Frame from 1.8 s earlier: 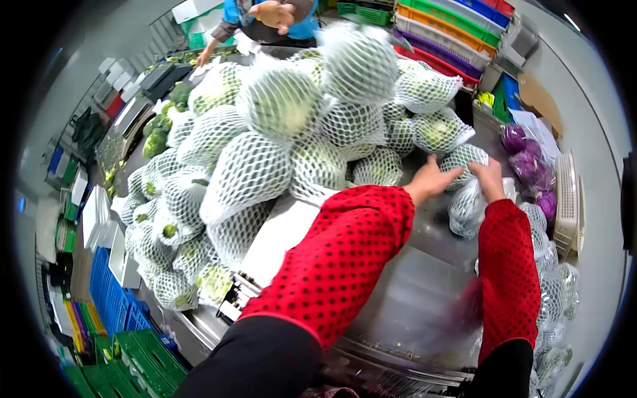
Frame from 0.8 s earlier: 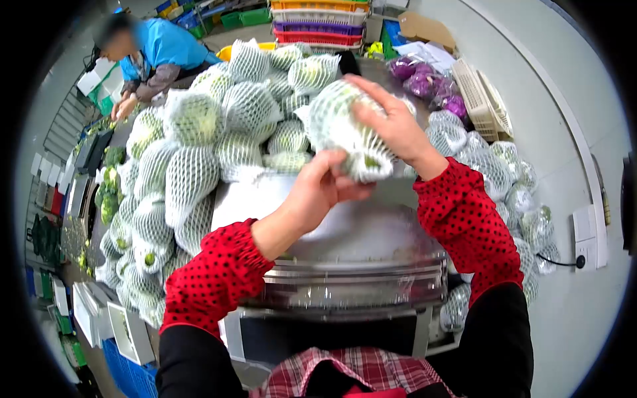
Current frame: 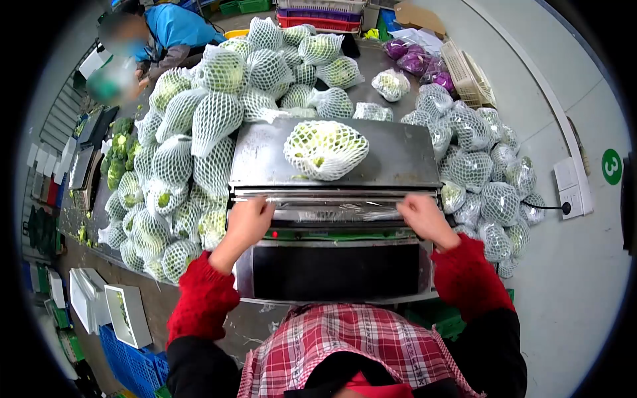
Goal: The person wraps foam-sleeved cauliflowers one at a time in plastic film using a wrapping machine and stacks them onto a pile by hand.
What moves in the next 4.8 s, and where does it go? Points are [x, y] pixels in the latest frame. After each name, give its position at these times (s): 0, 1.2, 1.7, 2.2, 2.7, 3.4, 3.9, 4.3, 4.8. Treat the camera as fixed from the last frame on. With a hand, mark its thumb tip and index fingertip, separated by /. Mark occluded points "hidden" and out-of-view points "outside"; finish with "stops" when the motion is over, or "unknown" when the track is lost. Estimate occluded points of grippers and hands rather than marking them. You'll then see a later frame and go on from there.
foam-sleeved cauliflower: [325, 149] [335, 254] [332, 310] [349, 347] [422, 125] [399, 101] stops
foam-sleeved cauliflower: [331, 103] [331, 103] [331, 103] [331, 103] [331, 103] [340, 80] [352, 153] [352, 153] [339, 149]
clear plastic film: [335, 210] [337, 250] [339, 311] hidden hidden hidden [342, 206] [348, 218] [338, 149]
left hand: [272, 209]/[261, 220] [286, 260]/[299, 262] [270, 309]/[272, 322] [347, 329]/[362, 312] [361, 143]/[348, 116] [327, 98]/[337, 82] [298, 164]/[301, 143] [274, 222]/[270, 239] [306, 145]/[311, 127]
right hand: [402, 211]/[409, 223] [395, 264]/[385, 266] [405, 300]/[403, 306] [359, 315]/[353, 313] [439, 115]/[443, 98] [362, 74]/[358, 85] [396, 174]/[401, 170] [420, 222]/[418, 237] [368, 137]/[368, 137]

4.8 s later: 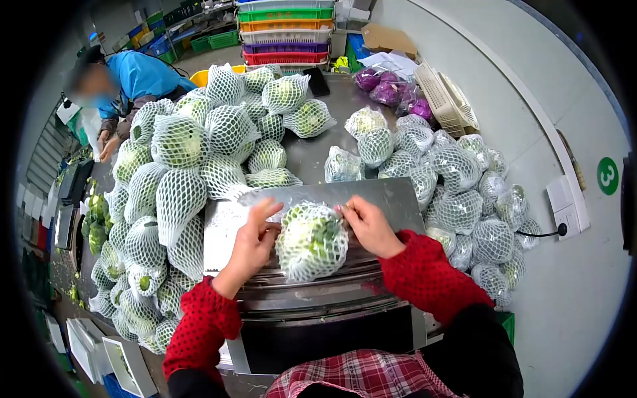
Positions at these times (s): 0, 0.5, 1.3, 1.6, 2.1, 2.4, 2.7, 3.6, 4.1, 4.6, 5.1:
foam-sleeved cauliflower: [312, 241] [320, 287] [319, 377] [320, 390] [362, 306] [411, 147] stops
foam-sleeved cauliflower: [310, 117] [310, 117] [310, 117] [310, 117] [310, 117] [310, 117] [310, 117] [305, 235] [315, 243] [325, 242] [309, 235]
clear plastic film: [311, 234] [319, 288] hidden hidden hidden hidden hidden hidden [318, 309] stops
left hand: [276, 231]/[278, 210] [286, 310]/[293, 280] [292, 386]/[290, 384] [324, 386]/[317, 373] [342, 332]/[334, 300] [315, 162]/[300, 155] [286, 124]/[274, 127] [294, 218]/[285, 198] [297, 220]/[289, 203] [306, 219]/[296, 206] [293, 225]/[278, 209]
right hand: [343, 213]/[343, 211] [368, 303]/[364, 269] [368, 371]/[365, 374] [332, 373]/[328, 367] [391, 320]/[399, 275] [413, 131]/[419, 122] [330, 96]/[339, 86] [323, 222]/[332, 238] [353, 284]/[343, 276] [343, 291]/[342, 289] [338, 241]/[338, 222]

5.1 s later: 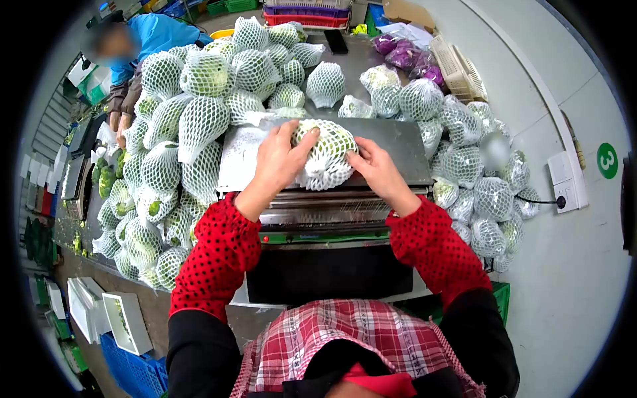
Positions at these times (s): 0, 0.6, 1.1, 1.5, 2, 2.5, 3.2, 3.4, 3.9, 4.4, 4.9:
foam-sleeved cauliflower: [323, 153] [331, 154] [329, 154] [330, 156] [331, 266] [334, 268] [336, 322] [337, 347] [445, 111] [454, 102] [459, 96]
foam-sleeved cauliflower: [325, 85] [325, 85] [325, 85] [325, 85] [325, 85] [325, 85] [325, 85] [325, 85] [325, 85] [328, 81] [333, 67]
clear plastic film: [326, 212] [330, 212] [330, 151] [333, 158] [332, 260] [331, 274] hidden hidden hidden hidden [338, 174]
left hand: [312, 134]/[297, 126] [265, 216]/[258, 227] [292, 129]/[292, 124] [295, 162]/[312, 131] [280, 289]/[291, 285] [281, 300]/[283, 301] [330, 307]/[325, 300] [348, 336]/[355, 308] [372, 145]/[361, 123] [328, 71]/[307, 77] [291, 59]/[296, 62]
right hand: [350, 154]/[351, 143] [398, 208]/[405, 218] [370, 137]/[367, 137] [363, 166]/[358, 135] [385, 278]/[373, 274] [394, 262]/[386, 268] [347, 303]/[347, 302] [345, 301]/[340, 296] [478, 104]/[473, 99] [362, 55]/[372, 65] [356, 87]/[358, 64]

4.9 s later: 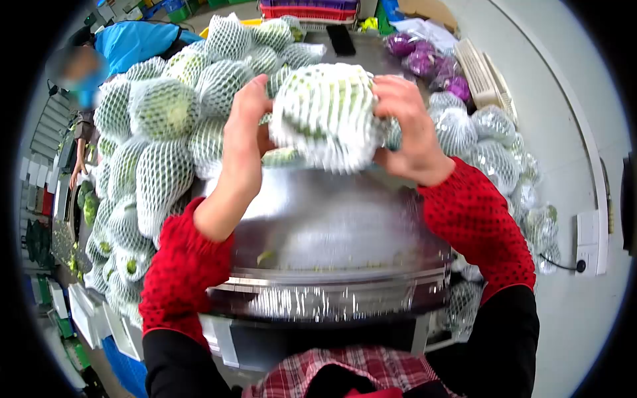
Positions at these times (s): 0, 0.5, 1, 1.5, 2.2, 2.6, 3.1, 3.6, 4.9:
foam-sleeved cauliflower: [326, 116] [296, 319] [296, 319] [311, 243] [310, 364] [310, 368] [305, 397] [446, 66] [386, 52]
foam-sleeved cauliflower: [164, 108] [164, 108] [164, 108] [164, 108] [164, 108] [164, 108] [164, 108] [160, 109] [324, 248]
clear plastic film: [328, 300] [317, 321] [278, 392] [310, 259] [309, 374] hidden hidden hidden [320, 336]
left hand: [255, 97]/[272, 91] [233, 301]/[214, 295] [135, 327]/[162, 337] [263, 239]/[279, 210] [251, 384]/[261, 386] [300, 369]/[297, 372] outside/[292, 391] [159, 98]/[124, 101] [233, 326]/[230, 341]
right hand: [367, 139]/[373, 108] [403, 300]/[415, 291] [480, 346]/[457, 349] [372, 246]/[356, 220] [391, 370]/[380, 367] [335, 368]/[333, 370] outside/[337, 386] [452, 57]/[465, 54] [411, 325]/[415, 334]

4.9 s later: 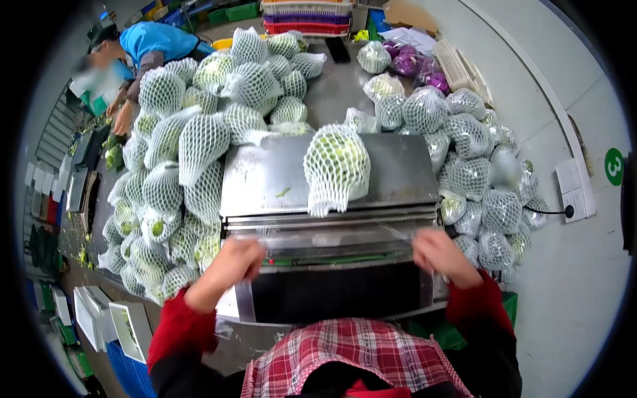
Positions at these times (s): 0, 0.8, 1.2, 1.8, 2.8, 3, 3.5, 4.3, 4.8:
foam-sleeved cauliflower: [336, 166] [334, 182] [331, 285] [339, 328] [424, 70] [416, 80] [403, 75] stops
foam-sleeved cauliflower: [203, 143] [203, 143] [203, 143] [203, 143] [199, 138] [187, 125] [329, 181] [335, 165] [332, 202]
clear plastic film: [336, 242] [330, 194] [336, 278] hidden hidden hidden hidden [332, 167] [328, 211]
left hand: [263, 240]/[257, 258] [308, 191]/[307, 153] [276, 306]/[296, 309] [329, 327]/[327, 322] [215, 150]/[213, 116] [207, 132]/[192, 113] [309, 170]/[290, 170] [293, 127]/[295, 131] [310, 223]/[304, 177]
right hand: [412, 239]/[418, 252] [372, 193]/[360, 157] [394, 291]/[378, 288] [378, 329]/[379, 331] [427, 57]/[440, 56] [418, 69]/[435, 59] [360, 160]/[361, 137] [397, 140]/[388, 135] [379, 207]/[368, 172]

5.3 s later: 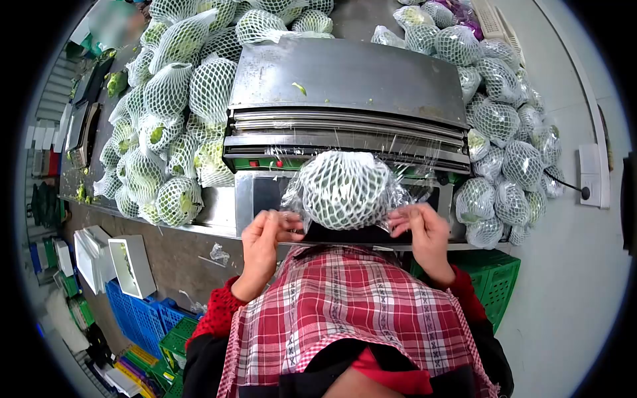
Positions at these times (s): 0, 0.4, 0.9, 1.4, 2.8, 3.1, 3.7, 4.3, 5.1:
foam-sleeved cauliflower: [345, 189] [337, 254] [338, 263] [461, 3] [446, 14] stops
foam-sleeved cauliflower: [261, 28] [261, 28] [261, 28] [263, 25] [333, 43] [354, 63] [365, 191] [333, 256] [323, 295]
clear plastic film: [346, 187] [348, 176] [350, 161] [352, 147] [332, 116] [356, 71] [359, 185] [337, 256] hidden
left hand: [268, 216]/[283, 223] [314, 251]/[311, 250] [309, 270]/[338, 226] [274, 15]/[236, 23] [194, 85]/[207, 102] [312, 52]/[317, 33] [305, 193]/[320, 192] [258, 246]/[258, 265] [315, 275]/[379, 257]
right hand: [416, 210]/[408, 206] [376, 262]/[375, 266] [386, 237]/[362, 228] outside/[484, 2] [486, 91]/[470, 106] [398, 49]/[389, 37] [422, 203]/[402, 197] [416, 252]/[414, 266] [333, 268]/[318, 245]

